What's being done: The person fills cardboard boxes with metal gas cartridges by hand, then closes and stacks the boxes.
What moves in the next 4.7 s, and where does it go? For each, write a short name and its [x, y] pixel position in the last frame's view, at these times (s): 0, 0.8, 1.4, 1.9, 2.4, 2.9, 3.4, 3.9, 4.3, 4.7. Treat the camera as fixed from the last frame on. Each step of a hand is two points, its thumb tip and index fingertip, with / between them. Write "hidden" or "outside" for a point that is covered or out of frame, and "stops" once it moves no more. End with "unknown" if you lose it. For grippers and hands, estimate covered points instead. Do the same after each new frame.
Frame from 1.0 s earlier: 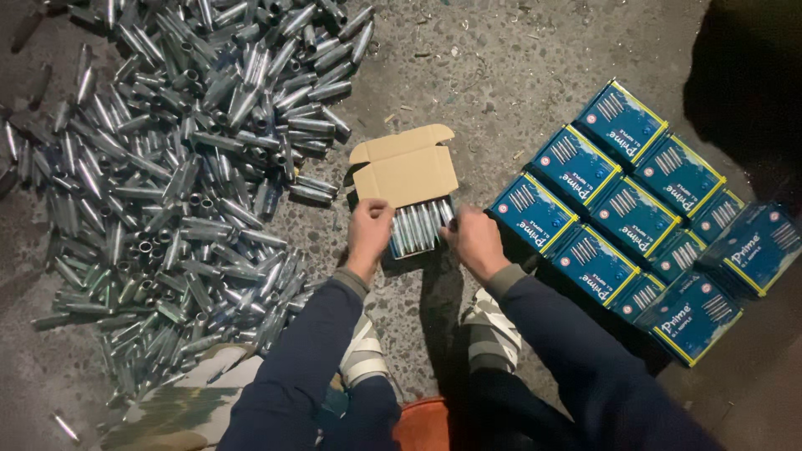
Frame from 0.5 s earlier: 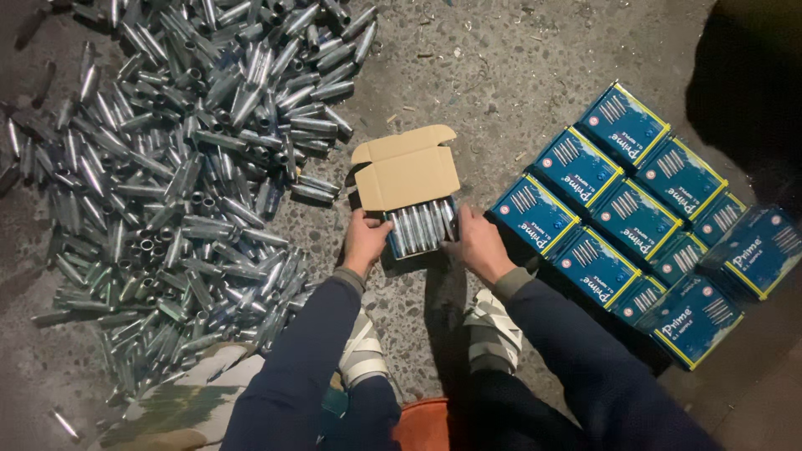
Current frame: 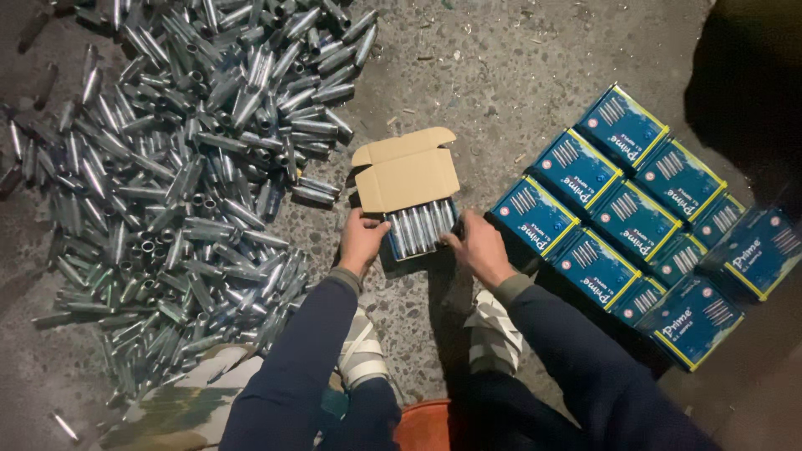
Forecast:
blue cardboard box of metal cartridges: [419, 224] [426, 235] [409, 219] [397, 215] [409, 222] [409, 217] [405, 223] [414, 229] stops
left hand: [390, 224]/[365, 210] [386, 258]/[384, 221] [364, 242]/[344, 229] [402, 247]/[380, 235] [406, 261]/[387, 226] [396, 233]/[392, 240] [390, 217]/[370, 213] [396, 238]/[376, 212] [371, 249]/[385, 230] [383, 249]/[388, 234]
right hand: [443, 239]/[462, 230] [451, 212]/[454, 196] [397, 219]/[447, 177] [408, 220]/[450, 207] [430, 261]/[443, 205] [433, 226]/[448, 214] [424, 212]/[440, 200] [439, 227]/[444, 200] [442, 236]/[433, 219] [420, 177]/[419, 172]

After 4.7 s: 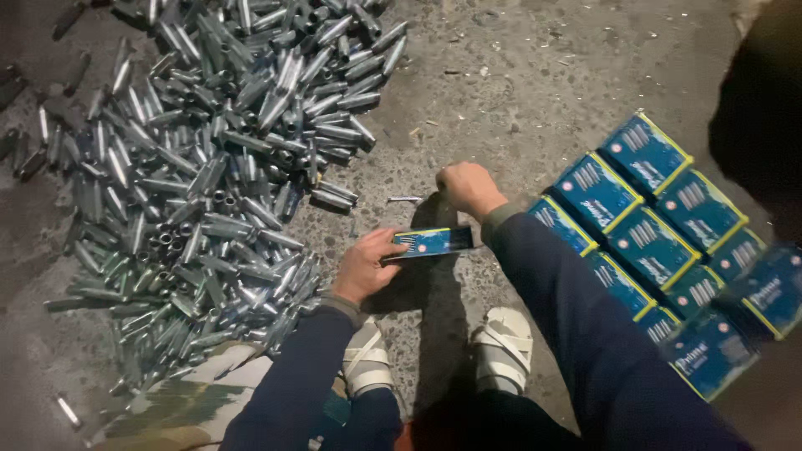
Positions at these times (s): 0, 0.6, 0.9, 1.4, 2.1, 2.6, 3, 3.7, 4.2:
blue cardboard box of metal cartridges: [430, 244] [430, 243] [432, 242] [429, 250] [430, 250] [430, 248] [431, 249] [419, 243] [411, 239]
left hand: [401, 261]/[407, 246] [403, 263]/[406, 246] [404, 262]/[385, 238] [401, 258]/[374, 223] [400, 260]/[400, 239] [397, 250]/[385, 223] [401, 234]/[394, 227] [427, 260]/[412, 208] [412, 247]/[419, 222]
right hand: [442, 191]/[441, 186] [468, 174]/[468, 171] [508, 181]/[511, 179] [457, 256]/[467, 223] [472, 247]/[465, 225] [471, 239]/[468, 220] [460, 224]/[461, 229] [436, 236]/[416, 155] [408, 268]/[418, 220]

